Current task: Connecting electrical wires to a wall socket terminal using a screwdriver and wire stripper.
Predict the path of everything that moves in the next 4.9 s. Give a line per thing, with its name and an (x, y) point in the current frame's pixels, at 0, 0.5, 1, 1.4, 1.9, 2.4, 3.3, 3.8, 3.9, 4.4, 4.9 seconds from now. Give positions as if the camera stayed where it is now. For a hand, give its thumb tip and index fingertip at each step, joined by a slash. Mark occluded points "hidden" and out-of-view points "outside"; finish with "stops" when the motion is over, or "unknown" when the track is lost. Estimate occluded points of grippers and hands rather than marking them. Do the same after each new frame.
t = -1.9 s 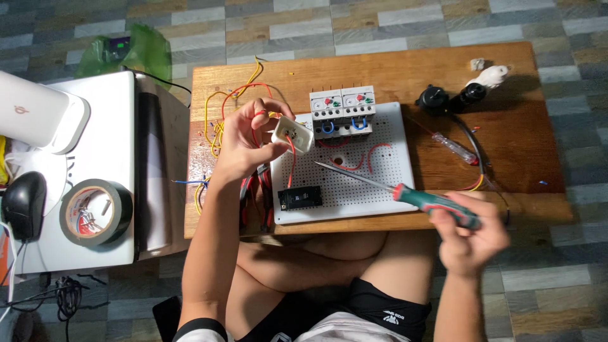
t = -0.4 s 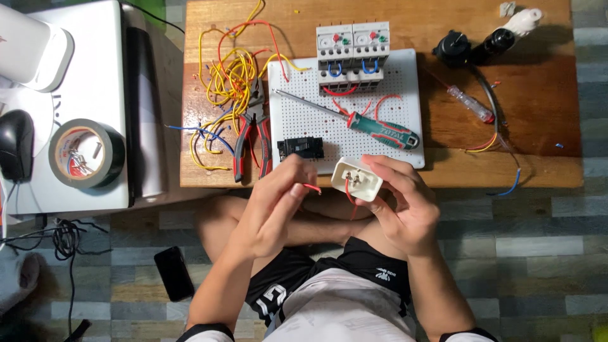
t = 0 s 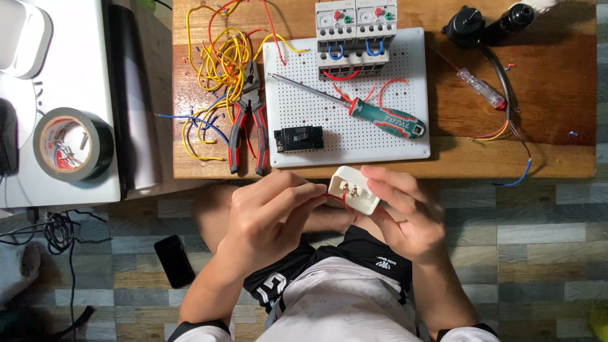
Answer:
white switch box: (354, 190) (351, 198) (351, 200) (350, 203) (349, 209) (350, 215) (345, 222) (352, 210) (350, 206) (348, 197) (336, 182)
short red wire: (333, 197) (338, 197) (342, 195) (341, 199) hidden hidden (340, 207) (345, 192) (346, 191) (345, 186) (332, 173)
left hand: (321, 192)/(327, 190) (322, 198)/(331, 196) (325, 196)/(330, 198) (323, 193)/(327, 200) (328, 213)/(322, 201) (331, 222)/(332, 201) (326, 204)/(330, 203) (342, 223)/(342, 187) (351, 233)/(341, 182) (343, 203)/(344, 179) (340, 197)/(330, 169)
right hand: (353, 205)/(363, 181) (352, 214)/(360, 193) (348, 216)/(358, 192) (347, 217)/(353, 190) (354, 223)/(357, 191) (352, 230)/(353, 195) (354, 239)/(351, 199) (359, 227)/(356, 187) (360, 224)/(357, 183) (354, 214)/(355, 174) (344, 199)/(344, 161)

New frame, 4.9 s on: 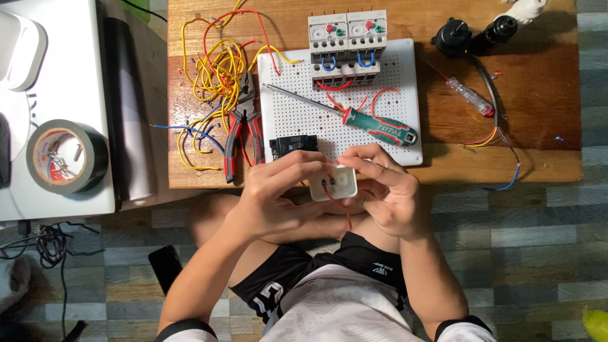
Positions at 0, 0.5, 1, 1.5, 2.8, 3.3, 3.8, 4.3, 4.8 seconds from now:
green and red screwdriver: (349, 116) (349, 116) (413, 127) (406, 133) (403, 138) (384, 131) (384, 126) (385, 126) (385, 132)
white switch box: (333, 183) (316, 96) (305, 101) (308, 108) (316, 110) stops
left hand: (338, 197)/(329, 170) (308, 109)/(317, 87) (295, 123)/(302, 97) (296, 120)/(308, 97) (301, 123)/(315, 99) stops
right hand: (341, 200)/(341, 162) (371, 143)/(391, 106) (457, 156)/(482, 132) (455, 163)/(490, 145) (460, 170)/(501, 147) (470, 170)/(509, 127) (467, 173)/(520, 118) (474, 179)/(505, 122) (472, 174)/(508, 131)

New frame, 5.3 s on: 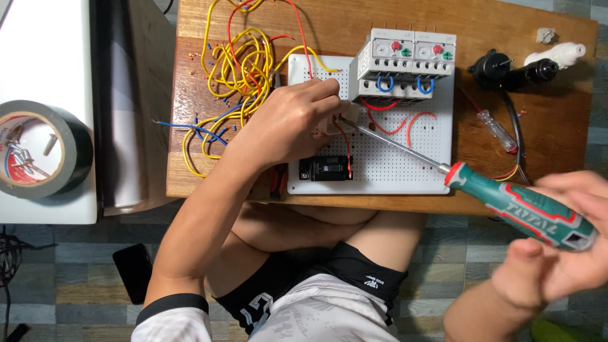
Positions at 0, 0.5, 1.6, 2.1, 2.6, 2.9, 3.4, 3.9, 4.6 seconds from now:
right hand: (524, 245)/(588, 188) (526, 226)/(581, 195) (535, 236)/(589, 184) (531, 220)/(570, 180) (536, 225)/(597, 183) (521, 232)/(530, 194) (534, 209)/(574, 181) (547, 218)/(559, 174) (525, 218)/(566, 183)

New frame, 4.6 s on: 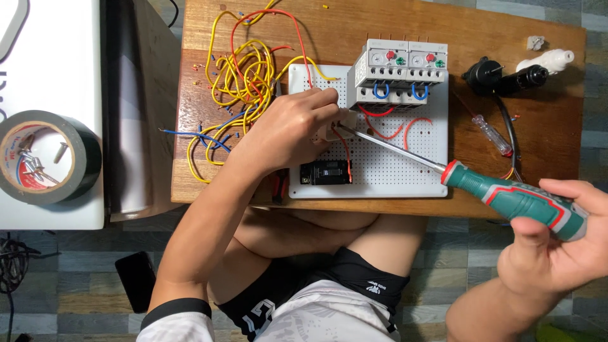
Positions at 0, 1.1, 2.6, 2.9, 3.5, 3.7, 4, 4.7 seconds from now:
green and red screwdriver: (453, 174) (454, 172) (450, 177) (450, 175) (454, 176) (453, 176) (453, 177) (468, 191)
right hand: (517, 219)/(554, 184) (511, 203)/(561, 184) (496, 205)/(557, 193) (487, 203)/(556, 180) (505, 197)/(569, 190) (506, 194)/(566, 192) (507, 194)/(564, 193) (519, 222)/(586, 219)

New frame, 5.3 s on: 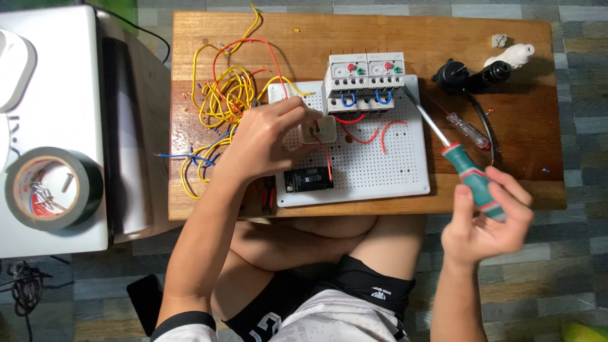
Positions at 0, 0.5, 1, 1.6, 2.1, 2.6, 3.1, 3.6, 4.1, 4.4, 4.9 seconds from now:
green and red screwdriver: (453, 154) (449, 137) (435, 134) (428, 128) stops
white switch box: (318, 130) (319, 131) (319, 131) (325, 141) (329, 149) (336, 169) (339, 187) (353, 175) (352, 179) (357, 175) (361, 158)
short red wire: hidden hidden hidden (332, 116) (305, 130) (318, 138) (331, 150) (398, 156) (372, 139) (383, 135) (379, 118)
left hand: (304, 145)/(315, 120) (307, 147)/(315, 119) (313, 150)/(318, 122) (320, 166)/(321, 127) (285, 145)/(297, 126) (334, 188)/(328, 162) (338, 201)/(337, 182) (340, 207)/(357, 175) (345, 194)/(361, 174) (345, 194)/(365, 163) (354, 199)/(358, 209)
right hand: (464, 184)/(495, 188) (443, 169)/(467, 174) (431, 161)/(444, 157) (326, 159)/(341, 125) (331, 167)/(339, 135) (334, 191)/(343, 151) (333, 212)/(337, 173) (349, 191)/(342, 161) (372, 179)/(346, 163) (366, 178)/(355, 162) (382, 163)/(365, 147)

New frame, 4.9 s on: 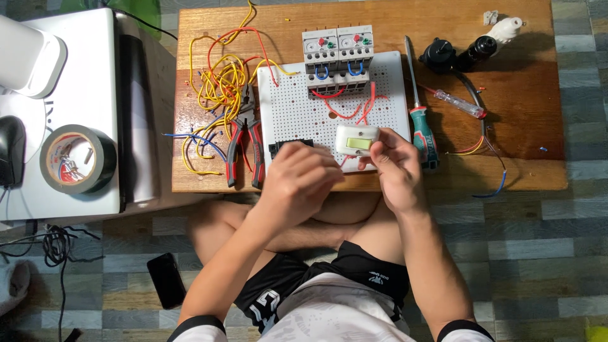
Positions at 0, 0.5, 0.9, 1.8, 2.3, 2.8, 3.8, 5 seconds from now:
white switch box: (357, 141) (350, 157) (347, 162) (349, 143) (348, 142) (347, 140) (350, 141) (345, 142)
short red wire: (371, 103) (337, 122) (348, 127) (369, 134) (369, 129) (375, 133) hidden (373, 144)
left hand: (341, 169)/(343, 176) (327, 175)/(352, 138) (344, 180)/(359, 142) (345, 161)/(368, 110) (343, 159)/(358, 108) (348, 160)/(357, 106) (300, 176)/(306, 111) (340, 161)/(343, 135)
right hand: (375, 143)/(362, 132) (376, 139)/(348, 146) (350, 172)/(346, 147) (380, 132)/(368, 130) (384, 132)/(374, 123) (384, 141)/(376, 125) (351, 152)/(346, 131) (399, 146)/(430, 123)

